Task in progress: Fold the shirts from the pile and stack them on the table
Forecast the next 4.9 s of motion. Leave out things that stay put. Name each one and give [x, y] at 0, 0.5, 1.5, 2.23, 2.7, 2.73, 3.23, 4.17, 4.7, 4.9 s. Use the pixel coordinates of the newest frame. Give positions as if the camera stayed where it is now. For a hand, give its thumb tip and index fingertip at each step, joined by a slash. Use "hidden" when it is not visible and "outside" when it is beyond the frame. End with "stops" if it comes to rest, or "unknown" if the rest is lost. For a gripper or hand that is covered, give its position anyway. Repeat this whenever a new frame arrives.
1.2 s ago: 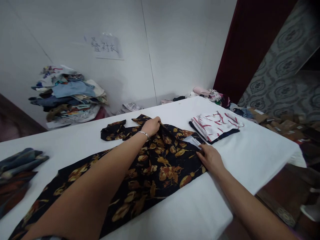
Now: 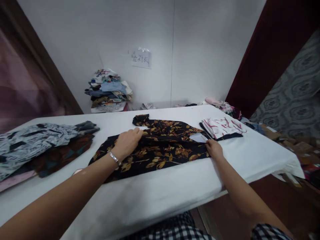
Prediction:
black shirt with gold floral print: [153, 148] [156, 150] [153, 150] [154, 157] [152, 160] [152, 160] [146, 162] [145, 156] [146, 154] [143, 158]
left hand: [136, 136]/[140, 137] [111, 166]/[111, 169] [100, 182]/[111, 170] [97, 196]/[108, 182] [124, 153]/[124, 148] [124, 152]/[124, 148] [116, 132]/[116, 136] [118, 136]/[121, 135] [114, 126]/[116, 126] [114, 136]/[119, 134]
right hand: [207, 144]/[206, 145] [207, 145]/[206, 144] [200, 154]/[196, 147] [202, 158]/[198, 156] [167, 127]/[166, 128] [164, 126]/[164, 127] [160, 116]/[160, 119] [169, 93]/[168, 92] [192, 94]/[190, 89] [207, 113]/[204, 106]

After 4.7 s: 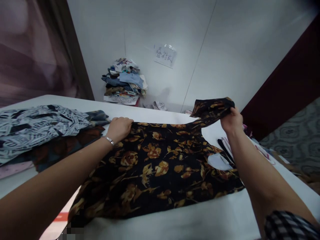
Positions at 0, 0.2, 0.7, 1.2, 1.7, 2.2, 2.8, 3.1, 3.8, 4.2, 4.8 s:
black shirt with gold floral print: [162, 167] [161, 173] [163, 179] [167, 186] [164, 178] [164, 176] [166, 177] [166, 175] [175, 175] [175, 175] [166, 175]
left hand: [131, 124]/[132, 124] [131, 137]/[136, 136] [122, 171]/[132, 168] [159, 178]/[160, 164] [169, 174]/[170, 162] [164, 192]/[163, 178] [151, 156]/[144, 155] [138, 174]/[141, 166] [119, 183]/[130, 178] [138, 156]/[141, 149] [132, 146]/[124, 149]
right hand: [228, 108]/[228, 103] [247, 136]/[244, 126] [246, 179]/[240, 171] [227, 185]/[221, 183] [212, 157]/[202, 149] [210, 149]/[205, 148] [217, 150]/[214, 148] [216, 152]/[212, 150] [212, 155]/[210, 152] [211, 155]/[209, 152] [211, 150]/[207, 147]

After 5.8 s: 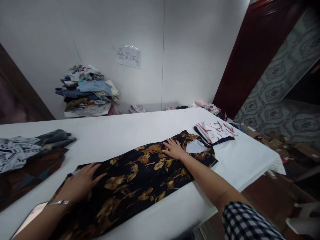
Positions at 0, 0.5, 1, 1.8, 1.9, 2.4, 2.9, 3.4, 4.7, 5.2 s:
black shirt with gold floral print: [140, 177] [152, 172] [156, 172] [166, 168] [166, 170] [168, 170] [164, 177] [163, 176] [155, 180] [159, 181]
smartphone with lit screen: [31, 218] [31, 218] [31, 218] [31, 218] [31, 218] [31, 218] [31, 218] [31, 218] [31, 218] outside
right hand: [162, 150]/[163, 143] [164, 150]/[165, 143] [147, 176]/[146, 162] [149, 175]/[147, 163] [149, 175]/[148, 163] [150, 175]/[148, 163] [121, 188]/[119, 170] [94, 178]/[92, 176] [101, 207]/[102, 190] [118, 206]/[117, 190]

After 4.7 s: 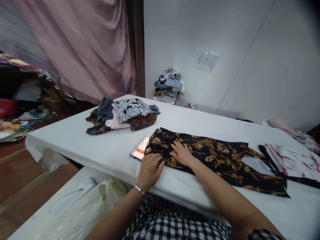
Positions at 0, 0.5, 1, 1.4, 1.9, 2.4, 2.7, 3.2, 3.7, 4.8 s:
black shirt with gold floral print: [207, 158] [212, 159] [212, 159] [212, 159] [212, 159] [217, 159] [217, 159] [221, 159] [231, 162] [196, 154]
smartphone with lit screen: [141, 149] [141, 148] [143, 148] [139, 149] [123, 148] [119, 147] stops
left hand: [163, 162]/[164, 158] [147, 159]/[148, 155] [143, 159]/[138, 148] [139, 157]/[132, 146] [121, 158]/[115, 146] [160, 142]/[153, 137] [164, 142]/[156, 136] [173, 134]/[169, 130] [193, 136]/[190, 134] [167, 136]/[163, 128]
right hand: [171, 151]/[170, 143] [178, 157]/[177, 149] [178, 158]/[177, 150] [179, 158]/[177, 151] [179, 159]/[176, 151] [178, 159]/[176, 150] [177, 160]/[174, 152] [199, 141]/[197, 136] [220, 136]/[216, 133] [188, 148]/[188, 139]

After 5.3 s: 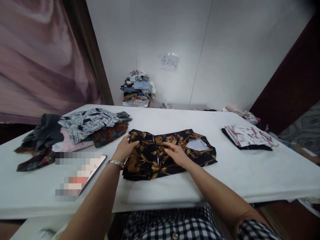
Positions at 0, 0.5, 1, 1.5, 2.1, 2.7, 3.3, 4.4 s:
black shirt with gold floral print: [167, 153] [182, 151] [182, 151] [181, 153] [181, 152] [180, 135] [176, 157] [176, 159]
left hand: [141, 140]/[134, 134] [175, 151]/[172, 142] [176, 158]/[174, 150] [172, 136]/[171, 131] [185, 136]/[180, 136] [164, 145]/[165, 141] [160, 143]/[156, 146] [168, 150]/[165, 144]
right hand: [165, 149]/[162, 142] [183, 151]/[182, 140] [186, 153]/[184, 140] [206, 166]/[204, 167] [191, 156]/[189, 157] [200, 147]/[196, 144] [196, 149]/[199, 143] [183, 149]/[183, 143]

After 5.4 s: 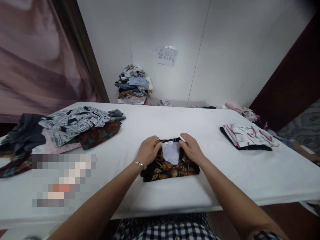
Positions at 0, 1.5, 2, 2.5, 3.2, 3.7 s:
black shirt with gold floral print: [171, 162] hidden hidden [251, 133] hidden hidden
white and black patterned shirt: [75, 122] [75, 122] [75, 122] [75, 122] [75, 122] [77, 112]

